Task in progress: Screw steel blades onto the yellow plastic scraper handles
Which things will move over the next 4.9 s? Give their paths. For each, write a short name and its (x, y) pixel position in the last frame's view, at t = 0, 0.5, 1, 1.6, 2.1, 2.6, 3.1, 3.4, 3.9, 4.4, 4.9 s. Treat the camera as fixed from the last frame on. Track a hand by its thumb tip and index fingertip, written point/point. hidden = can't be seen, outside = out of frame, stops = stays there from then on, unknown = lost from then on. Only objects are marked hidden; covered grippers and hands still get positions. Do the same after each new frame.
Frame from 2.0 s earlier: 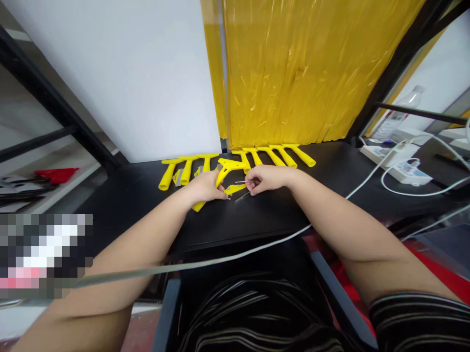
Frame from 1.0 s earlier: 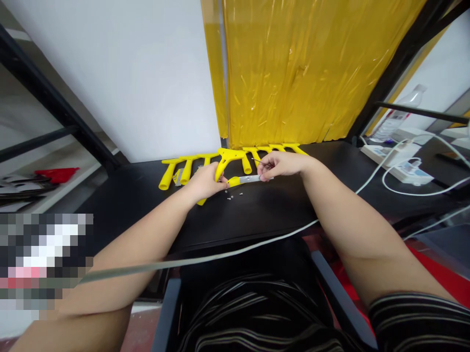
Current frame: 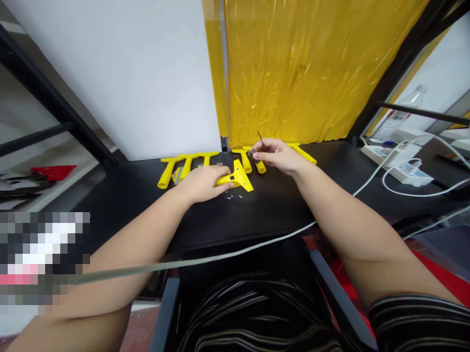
yellow plastic scraper handle: (224, 180) (221, 165) (224, 173) (223, 176) (225, 177) (220, 172) (220, 171) (220, 171) (214, 165) (222, 170) (223, 171)
steel scraper blade: (251, 155) (245, 149) (242, 162) (242, 169) (242, 170) (234, 164) (232, 165) (232, 164) (228, 156) (238, 168) (240, 170)
yellow plastic clamp plate: (233, 184) (233, 184) (233, 184) (233, 184) (233, 184) (233, 184) (231, 184) (231, 184) (234, 174) (239, 159) (237, 163)
small screwdriver: (263, 144) (271, 143) (252, 156) (247, 161) (248, 157) (255, 182) (258, 183) (259, 184) stops
left hand: (233, 184)/(227, 180) (226, 167)/(226, 169) (225, 171)/(230, 158) (228, 180)/(241, 168) (229, 180)/(242, 170) (222, 174)/(234, 165) (220, 175)/(232, 164) (219, 174)/(233, 166) (217, 169)/(227, 159) (224, 173)/(233, 166) (226, 175)/(234, 169)
right hand: (251, 158)/(252, 153) (252, 154)/(252, 155) (243, 176)/(244, 166) (239, 183)/(242, 172) (237, 174)/(244, 170) (263, 185)/(262, 186) (241, 187)/(244, 185) (241, 185)/(242, 182) (245, 174)/(245, 176) (243, 162)/(245, 162) (241, 167)/(242, 163)

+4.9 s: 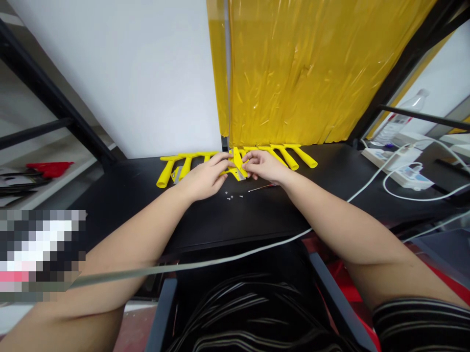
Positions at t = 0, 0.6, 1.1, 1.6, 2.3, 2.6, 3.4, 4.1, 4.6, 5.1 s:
yellow plastic scraper handle: (224, 171) (226, 173) (226, 174) (226, 175) (212, 167) (211, 167) (214, 171) (223, 181) stops
steel scraper blade: (241, 170) (243, 168) (245, 167) (245, 168) (230, 158) (229, 159) (233, 165) (243, 180) stops
yellow plastic clamp plate: (239, 163) (239, 168) (240, 168) (241, 169) (226, 160) (225, 160) (228, 165) (239, 178) stops
left hand: (226, 175)/(234, 169) (227, 177)/(236, 174) (229, 177)/(236, 176) (228, 178)/(236, 176) (216, 169)/(224, 164) (215, 169)/(222, 164) (218, 173)/(224, 170) (225, 183)/(235, 182) (227, 183)/(237, 184) (229, 184)/(237, 183)
right hand: (242, 168)/(243, 163) (237, 174)/(243, 166) (241, 168)/(244, 166) (234, 171)/(244, 169) (232, 197)/(223, 192) (230, 195)/(224, 194) (244, 176)/(242, 178) (242, 169)/(240, 172) (243, 170)/(242, 170) (242, 168)/(246, 165)

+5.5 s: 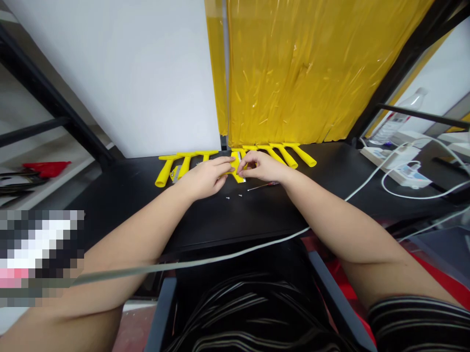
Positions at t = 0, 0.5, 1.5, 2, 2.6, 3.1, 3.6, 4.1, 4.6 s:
yellow plastic scraper handle: (224, 173) (225, 172) (205, 175) (204, 178) (205, 179) (207, 180) (212, 181) stops
steel scraper blade: (241, 162) (241, 159) (225, 144) (229, 148) (227, 146) (230, 146) (235, 149) (230, 151) (228, 149)
yellow plastic clamp plate: (237, 166) (238, 164) (224, 150) (228, 155) (226, 154) (228, 154) (233, 156) (229, 157) (226, 154)
small screwdriver: (264, 185) (264, 185) (264, 185) (264, 185) (264, 185) (264, 185) (264, 185) (264, 185) (254, 172)
small silver screw: (240, 196) (240, 196) (239, 192) (242, 160) (237, 162) (238, 162) hidden hidden hidden
left hand: (226, 175)/(234, 173) (227, 173)/(237, 169) (218, 161)/(212, 153) (220, 165)/(215, 157) (221, 171)/(218, 158) (224, 170)/(217, 158) (232, 174)/(221, 160) (228, 167)/(218, 158) (227, 168)/(216, 160)
right hand: (240, 176)/(239, 175) (236, 174)/(244, 160) (245, 192)/(241, 197) (243, 165)/(242, 162) (239, 164)/(239, 162) (239, 163)/(240, 162) (237, 166)/(247, 159) (250, 170)/(251, 164) (258, 179)/(259, 178)

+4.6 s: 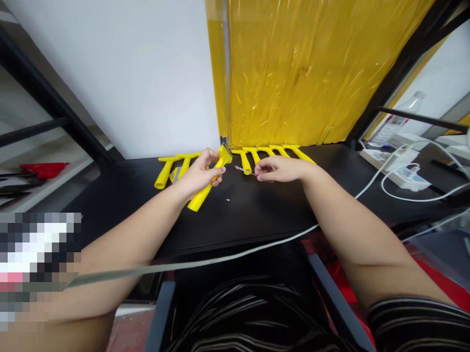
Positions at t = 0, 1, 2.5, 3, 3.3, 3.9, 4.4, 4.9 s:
yellow plastic scraper handle: (211, 181) (211, 180) (210, 173) (210, 173) (207, 172) (205, 168) (202, 168) (207, 178)
steel scraper blade: (228, 150) hidden (224, 141) (223, 140) (220, 137) (220, 134) (213, 133) (224, 148)
yellow plastic clamp plate: (225, 155) (226, 155) (221, 146) (221, 146) (219, 143) (218, 140) (212, 139) (223, 154)
small screwdriver: (254, 173) (250, 169) (247, 154) (247, 152) (244, 151) (244, 151) (235, 185) (237, 190)
left hand: (227, 169)/(215, 161) (230, 171)/(218, 161) (225, 163)/(210, 156) (225, 163)/(210, 153) (223, 161)/(207, 152) (223, 163)/(204, 151) (218, 158)/(201, 147) (223, 166)/(214, 155)
right hand: (258, 180)/(259, 179) (249, 178)/(251, 177) (251, 151)/(252, 163) (247, 152)/(250, 159) (245, 152)/(253, 162) (242, 150)/(257, 161) (235, 198)/(230, 197) (233, 195)/(235, 196)

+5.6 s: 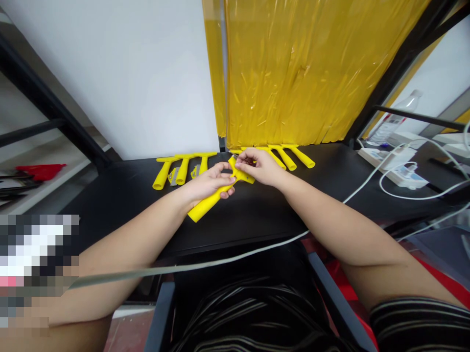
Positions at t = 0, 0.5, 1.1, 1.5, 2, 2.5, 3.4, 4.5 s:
yellow plastic scraper handle: (219, 194) (220, 196) (213, 186) (212, 186) (213, 187) (212, 181) (209, 178) (208, 177)
yellow plastic clamp plate: (242, 172) (244, 174) (224, 162) (224, 160) (225, 161) (221, 157) (218, 153) (216, 152)
left hand: (241, 180)/(234, 170) (243, 182)/(235, 172) (225, 169)/(216, 161) (224, 170)/(216, 162) (226, 171)/(217, 162) (225, 170)/(219, 161) (221, 168)/(216, 158) (223, 167)/(213, 160)
right hand: (236, 165)/(239, 166) (234, 168)/(242, 165) (246, 164)/(244, 163) (246, 165)/(249, 160) (245, 164)/(250, 162) (245, 152)/(249, 167) (241, 159)/(246, 159) (242, 159)/(246, 163)

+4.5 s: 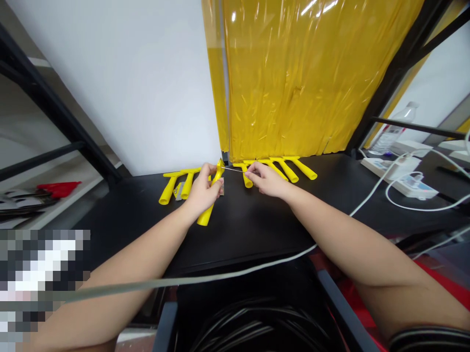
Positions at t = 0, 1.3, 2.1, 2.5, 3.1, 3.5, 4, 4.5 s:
steel scraper blade: hidden (226, 162) (225, 163) (226, 163) (226, 161) (225, 162) (220, 160) (215, 159)
small screwdriver: (245, 172) (247, 163) (246, 169) (246, 169) (246, 168) (246, 170) (246, 170) (254, 166)
right hand: (245, 173)/(249, 177) (249, 165)/(252, 169) (246, 170)/(250, 175) (246, 171)/(250, 174) (245, 172)/(248, 172) (245, 166)/(252, 181) (242, 167)/(255, 180) (256, 171)/(252, 171)

